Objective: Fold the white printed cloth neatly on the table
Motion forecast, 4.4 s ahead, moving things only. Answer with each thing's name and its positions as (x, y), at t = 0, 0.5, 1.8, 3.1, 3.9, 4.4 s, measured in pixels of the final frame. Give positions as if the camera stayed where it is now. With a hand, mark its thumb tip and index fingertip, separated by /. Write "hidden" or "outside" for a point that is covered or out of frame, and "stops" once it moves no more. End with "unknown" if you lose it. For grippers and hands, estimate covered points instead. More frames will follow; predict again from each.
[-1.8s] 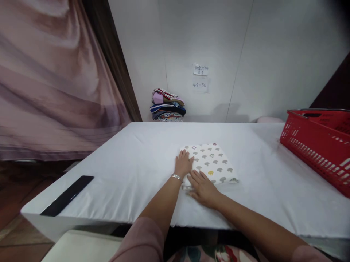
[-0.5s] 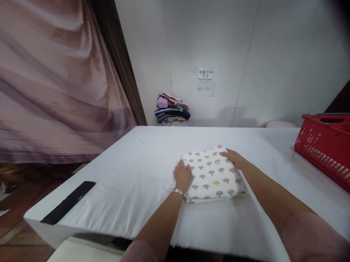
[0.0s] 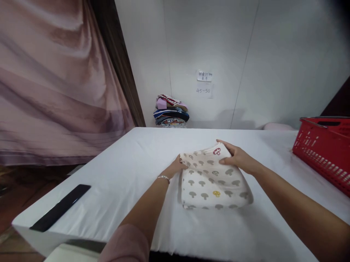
white mushroom-print cloth: (213, 178) (209, 158) (204, 170) stops
left hand: (188, 168)/(186, 154) (182, 151)/(184, 143) (192, 189)/(195, 182) (197, 186)/(196, 186) (191, 188)/(198, 182) (192, 185)/(196, 179)
right hand: (221, 161)/(216, 140) (232, 146)/(229, 126) (229, 185)/(225, 180) stops

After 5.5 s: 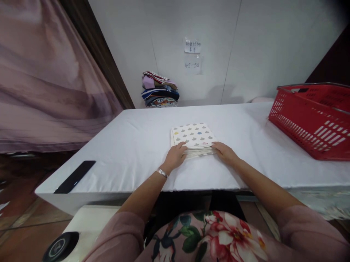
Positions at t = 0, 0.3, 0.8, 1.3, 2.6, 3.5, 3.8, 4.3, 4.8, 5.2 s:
left hand: (185, 154)/(188, 150) (184, 154)/(188, 150) (189, 152)/(190, 153) (189, 153)/(192, 152) (192, 154)/(194, 153) (193, 155)/(195, 153) (192, 155)/(196, 153) (190, 156)/(195, 154) (183, 161)/(188, 156) (189, 151)/(190, 147)
right hand: (216, 150)/(210, 147) (214, 149)/(209, 148) (212, 148)/(208, 147) (213, 149)/(209, 148) (213, 151)/(210, 150) (213, 152)/(210, 151) (216, 151)/(214, 149) (222, 151)/(218, 150) (213, 156)/(209, 147) (202, 145)/(199, 139)

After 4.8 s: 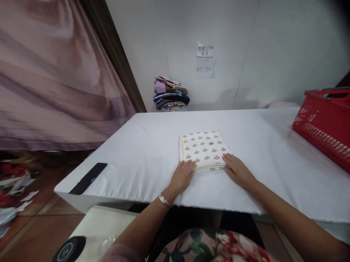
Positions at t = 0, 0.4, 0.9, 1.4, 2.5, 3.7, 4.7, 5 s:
left hand: (192, 172)/(197, 167) (199, 160)/(200, 156) (180, 155)/(181, 155) (182, 157)/(181, 155) (183, 157)/(184, 156) (187, 164)/(185, 156) (185, 165)/(185, 156) (182, 165)/(183, 157)
right hand: (226, 168)/(221, 158) (213, 156)/(210, 148) (202, 154)/(201, 156) (187, 154)/(189, 155) (183, 154)/(184, 156) (181, 144)/(178, 145) (182, 145)/(177, 146) (182, 144)/(178, 134)

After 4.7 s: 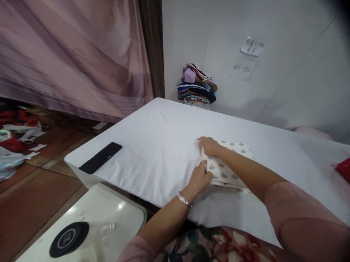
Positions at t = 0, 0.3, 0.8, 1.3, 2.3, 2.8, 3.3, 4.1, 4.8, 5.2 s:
white mushroom-print cloth: (225, 165) (232, 162) (235, 162) (229, 163) (229, 163) (229, 163) (235, 165) (236, 164) (233, 163) (232, 164)
left hand: (209, 174)/(209, 163) (206, 173)/(206, 163) (209, 163)/(208, 156) (215, 165)/(209, 154) (219, 157)/(214, 149) (219, 157)/(214, 148) (219, 185)/(219, 173) (211, 176)/(218, 171) (212, 182)/(219, 172) (216, 183)/(216, 171)
right hand: (205, 148)/(198, 147) (206, 147)/(204, 135) (199, 150)/(200, 142) (221, 144)/(216, 139) (226, 158)/(224, 151) (258, 173)/(253, 165) (253, 189)/(248, 178) (255, 186)/(247, 180) (252, 188)/(245, 178) (261, 184)/(257, 174)

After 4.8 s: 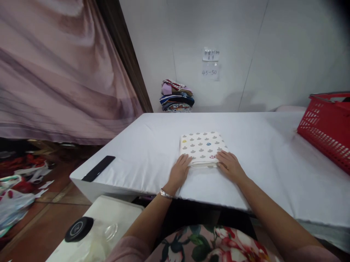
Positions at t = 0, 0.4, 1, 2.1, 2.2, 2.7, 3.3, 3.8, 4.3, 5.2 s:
white mushroom-print cloth: (203, 148) (203, 149) (218, 154) stops
left hand: (187, 167)/(192, 157) (189, 166)/(189, 157) (223, 186)/(223, 176) (204, 163)/(200, 166) (203, 162)/(200, 167) (201, 159)/(200, 164) (202, 149)/(201, 153) (196, 135)/(202, 135) (193, 133)/(198, 132) (192, 132)/(199, 131)
right hand: (220, 163)/(214, 157) (225, 158)/(224, 152) unknown

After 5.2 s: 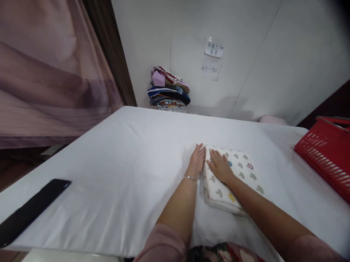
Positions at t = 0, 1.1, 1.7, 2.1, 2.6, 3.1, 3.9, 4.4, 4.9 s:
white mushroom-print cloth: (233, 178) (231, 179) (227, 176) (212, 172) (214, 180) stops
left hand: (197, 144)/(204, 143) (209, 155)/(205, 149) (210, 154)/(199, 148) (188, 156)/(178, 152) (197, 188)/(187, 173) (180, 161)/(178, 155) (181, 154)/(185, 150) (181, 153)/(183, 149) (179, 153)/(181, 152)
right hand: (209, 161)/(209, 152) (230, 172)/(229, 163) (245, 176)/(248, 167) (230, 176)/(231, 165) (236, 181)/(235, 170) (209, 168)/(207, 155) (206, 163)/(205, 154) (184, 182)/(182, 167) (184, 181)/(183, 166)

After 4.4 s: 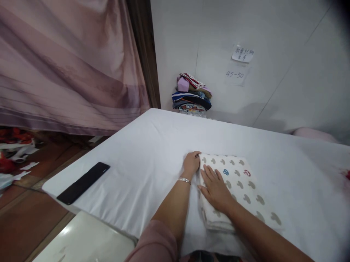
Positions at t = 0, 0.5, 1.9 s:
right hand: (199, 186)/(199, 171) (200, 185)/(199, 170) (219, 167)/(220, 158)

